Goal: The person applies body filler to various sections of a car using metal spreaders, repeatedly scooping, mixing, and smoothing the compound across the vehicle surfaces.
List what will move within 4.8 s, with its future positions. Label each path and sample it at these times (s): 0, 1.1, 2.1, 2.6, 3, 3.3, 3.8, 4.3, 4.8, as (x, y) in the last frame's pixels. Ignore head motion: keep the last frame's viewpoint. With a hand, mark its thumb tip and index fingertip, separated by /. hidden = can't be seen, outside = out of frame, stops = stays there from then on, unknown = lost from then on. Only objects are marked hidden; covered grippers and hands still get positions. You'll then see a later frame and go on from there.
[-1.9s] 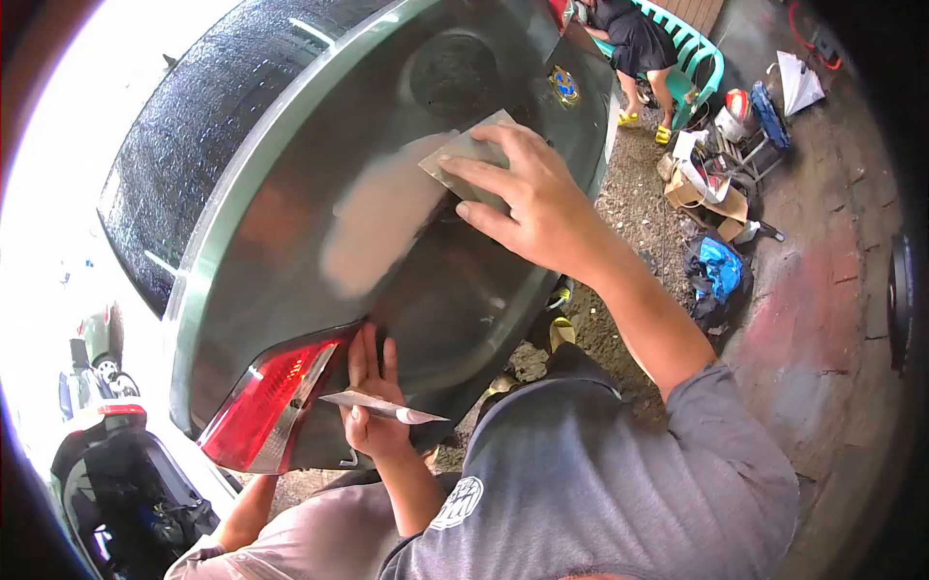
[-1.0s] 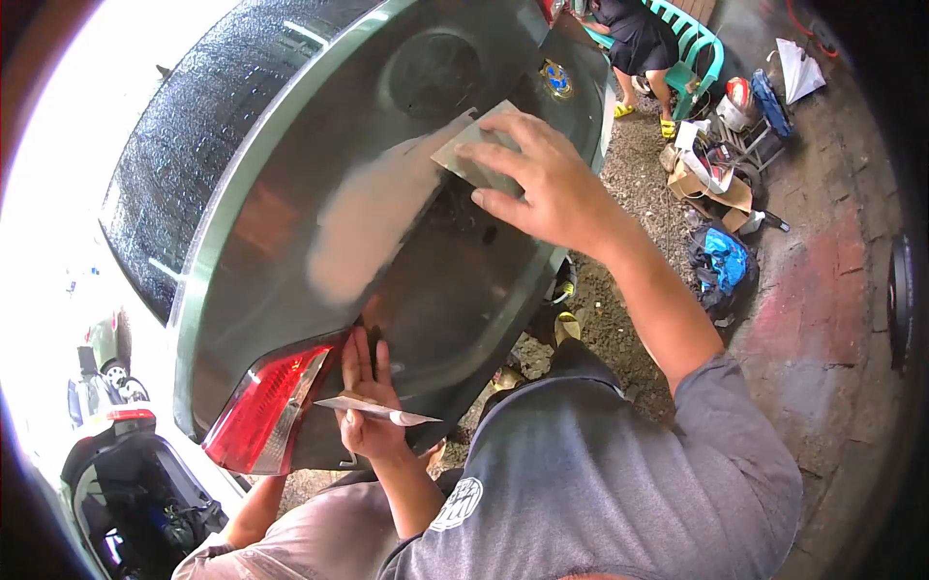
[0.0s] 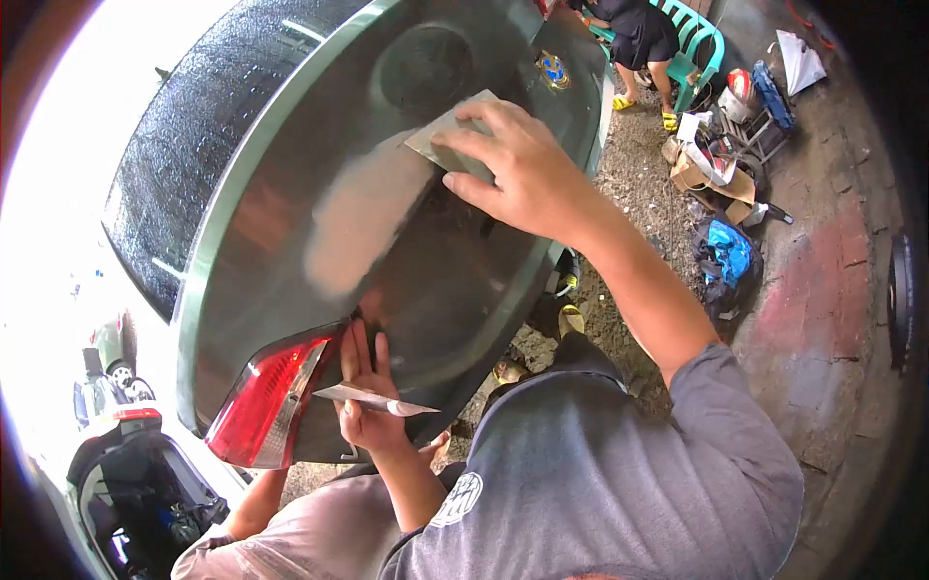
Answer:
metal plate with a blob of pink filler: (373, 400) (373, 398) (680, 257) (679, 262) (683, 270) (694, 268) (725, 244) (615, 360) (378, 424)
thin metal filler spreader: (457, 136) (495, 197) (718, 224) (713, 270) (757, 284) (725, 232) (757, 219) (687, 238) (642, 232)
gray-green car trunk lid: (389, 200) (387, 200) (395, 177) (395, 177) (395, 177) (395, 177) (395, 177) (395, 177) (368, 189)
left hand: (349, 403)/(359, 371) (351, 404)/(343, 337) (676, 255)/(662, 237) (686, 265)/(655, 257) (685, 278)/(668, 263) (690, 283)/(668, 264) (738, 254)/(705, 241) (614, 377)/(588, 353) (372, 446)/(350, 402)
right hand: (458, 183)/(449, 142) (502, 250)/(486, 207) (721, 244)/(715, 232) (727, 293)/(718, 293) (755, 307)/(776, 303) (728, 242)/(725, 230) (757, 253)/(762, 242) (702, 229)/(674, 220) (688, 194)/(636, 196)

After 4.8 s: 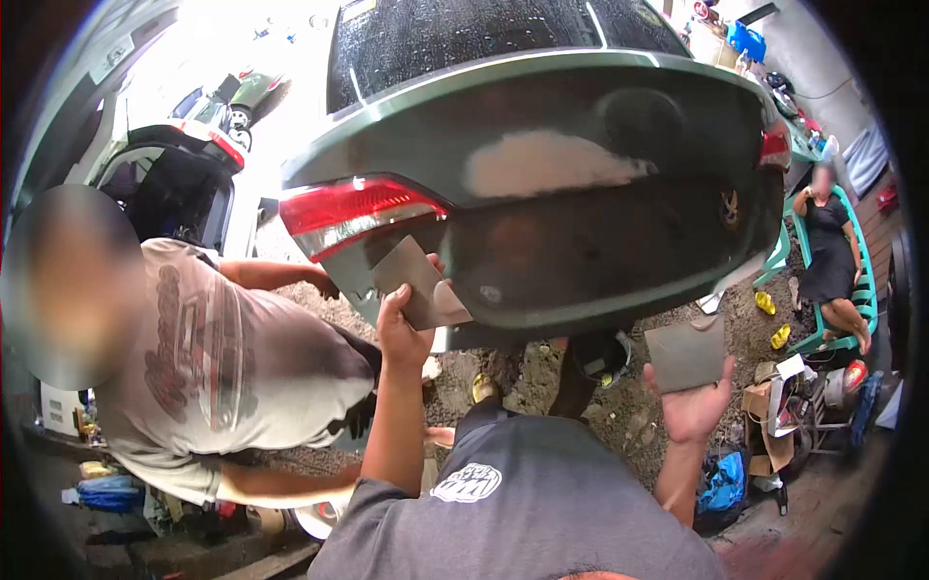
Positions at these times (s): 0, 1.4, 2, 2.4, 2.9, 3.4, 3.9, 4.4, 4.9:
metal plate with a blob of pink filler: (420, 284) (450, 278) (446, 292) (423, 329) (421, 337) (424, 334) (425, 330) (425, 335) (450, 305)
thin metal filler spreader: (685, 354) (552, 182) (490, 189) (463, 256) (449, 239) (451, 244) (453, 227) (465, 281) (466, 345)
gray-green car trunk lid: (549, 167) (571, 171) (571, 186) (546, 218) (540, 222) (535, 220) (525, 218) (504, 214) (488, 219)
left hand: (402, 289)/(417, 257) (441, 274)/(455, 264) (439, 288)/(468, 266) (413, 328)/(446, 302) (414, 336)/(444, 310) (414, 332)/(446, 307) (418, 328)/(446, 311) (416, 329)/(451, 310) (440, 305)/(454, 290)
right hand: (735, 359)/(703, 328) (545, 227)/(538, 183) (470, 221)/(462, 195) (447, 285)/(439, 260) (430, 272)/(425, 242) (431, 277)/(428, 251) (434, 261)/(426, 233) (452, 315)/(460, 278) (445, 390)/(447, 355)

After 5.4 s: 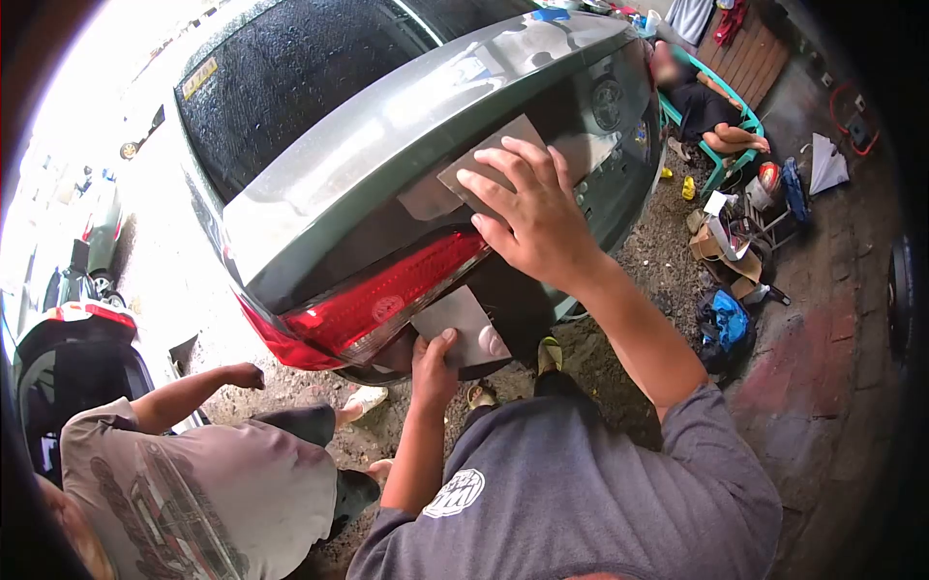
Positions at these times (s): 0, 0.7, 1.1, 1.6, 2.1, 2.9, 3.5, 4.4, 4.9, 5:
metal plate with a blob of pink filler: (459, 328) (452, 333) (456, 335) (458, 334) (521, 328) (644, 434) (433, 411) (239, 354) (251, 414) (253, 415)
thin metal filler spreader: (495, 167) (521, 190) (499, 188) (530, 189) (589, 390) (704, 437) (657, 412) (301, 282) (302, 355) (301, 353)
gray-green car trunk lid: (501, 142) (498, 146) (501, 148) (486, 149) (499, 149) (499, 149) (499, 149) (473, 155) (474, 184) (473, 183)
left hand: (448, 330)/(452, 315) (440, 335)/(449, 320) (444, 337)/(452, 320) (449, 338)/(455, 318) (512, 331)/(512, 310) (641, 448)/(631, 421) (410, 422)/(427, 392) (228, 354)/(240, 359) (238, 413)/(255, 419) (239, 415)/(256, 421)
right hand: (485, 220)/(471, 179) (512, 240)/(499, 211) (494, 243)/(476, 222) (532, 242)/(511, 216) (601, 448)/(585, 405) (677, 488)/(682, 473) (690, 429)/(671, 385) (298, 338)/(276, 305) (307, 405)/(279, 375) (304, 401)/(277, 371)

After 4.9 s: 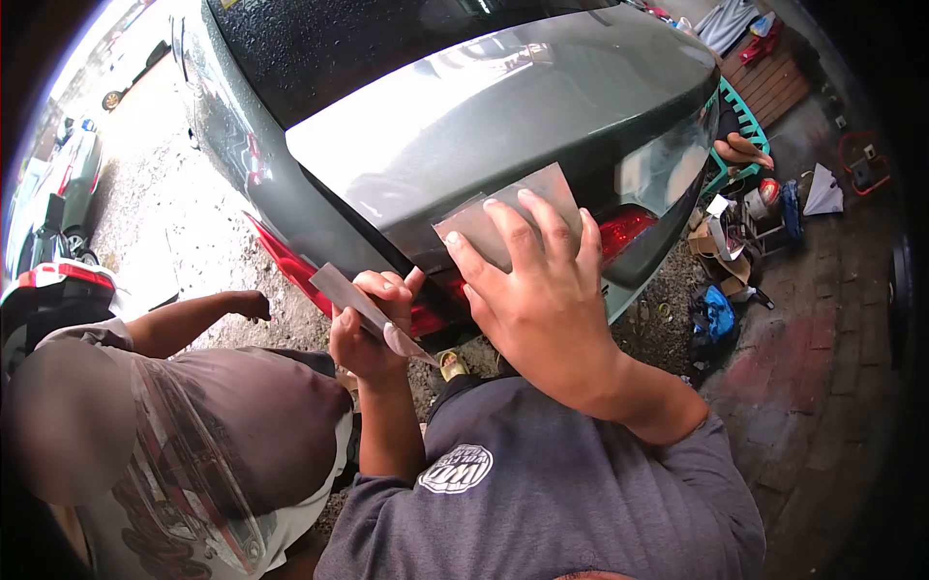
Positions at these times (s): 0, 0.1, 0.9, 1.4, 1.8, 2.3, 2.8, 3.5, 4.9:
metal plate with a blob of pink filler: (369, 312) (371, 314) (516, 312) (682, 361) (720, 411) (528, 388) (451, 309) (502, 325) (507, 325)
thin metal filler spreader: (508, 217) (503, 216) (660, 346) (743, 387) (740, 414) (715, 410) (757, 330) (705, 141) (445, 187)
gray-green car trunk lid: (555, 133) (554, 133) (574, 129) (574, 129) (574, 129) (574, 129) (565, 125) (558, 162) (542, 144)
left hand: (345, 311)/(374, 319) (345, 315)/(374, 323) (501, 326)/(491, 296) (677, 374)/(666, 345) (717, 424)/(713, 396) (505, 408)/(511, 372) (431, 322)/(438, 287) (495, 341)/(504, 305) (505, 333)/(504, 324)
right hand: (484, 289)/(464, 241) (477, 285)/(457, 238) (651, 417)/(656, 363) (717, 425)/(730, 402) (716, 455)/(722, 440) (752, 417)/(721, 382) (800, 376)/(782, 294) (757, 195)/(708, 92) (497, 184)/(472, 216)

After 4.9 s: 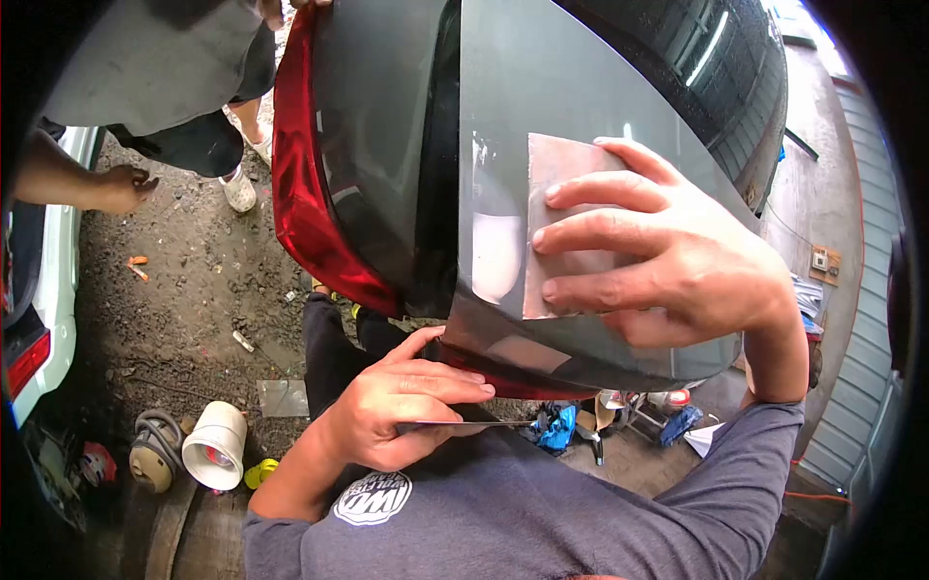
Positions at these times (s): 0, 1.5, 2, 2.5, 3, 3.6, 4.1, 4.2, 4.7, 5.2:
metal plate with a blob of pink filler: (457, 425) (461, 427) (439, 435) (336, 386) (557, 535) (546, 576) (530, 557) (544, 551) (686, 471) (740, 384)
thin metal filler spreader: (581, 226) (618, 252) (560, 329) (634, 566) outside outside (521, 577) (515, 552) (668, 512) (664, 462)
gray-green car trunk lid: (610, 217) (602, 216) (613, 229) (626, 170) stops
left hand: (445, 426)/(457, 426) (444, 429)/(449, 432) (410, 448)/(465, 431) (310, 388)/(361, 324) (558, 542)/(562, 522) outside/(549, 570) (537, 559)/(538, 546) (552, 550)/(554, 539) (686, 476)/(688, 461) (741, 390)/(744, 374)
right hand: (631, 304)/(574, 307) (639, 343)/(586, 317) (542, 422)/(525, 396) outside/(660, 571) outside outside (495, 579)/outside (492, 561)/(516, 559) (651, 514)/(674, 510) (657, 469)/(667, 459)

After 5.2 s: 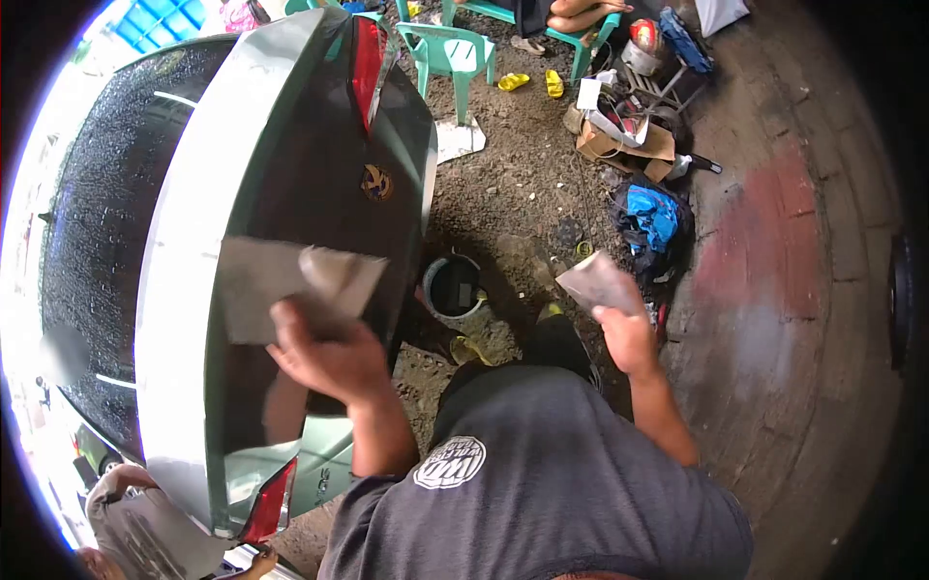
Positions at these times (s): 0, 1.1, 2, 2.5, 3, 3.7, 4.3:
metal plate with a blob of pink filler: (298, 290) (365, 76) (356, 87) (359, 106) (194, 277) (173, 297) (171, 274)
thin metal filler spreader: (598, 286) outside (264, 12) (274, 37) (280, 34) (308, 20) (224, 174)
gray-green car trunk lid: (254, 246) (254, 246) (269, 227) (262, 204) (223, 167) (224, 192) (221, 248)
left hand: (298, 303)/(276, 292) (362, 81)/(342, 84) (351, 88)/(332, 101) (357, 109)/(342, 118) (179, 286)/(170, 290) (161, 307)/(157, 298) (158, 295)/(157, 269)
right hand: (600, 310)/(597, 273) outside outside/(245, 9) (275, 13)/(257, 37) (295, 6)/(266, 27) (320, 13)/(294, 15) (234, 154)/(223, 177)

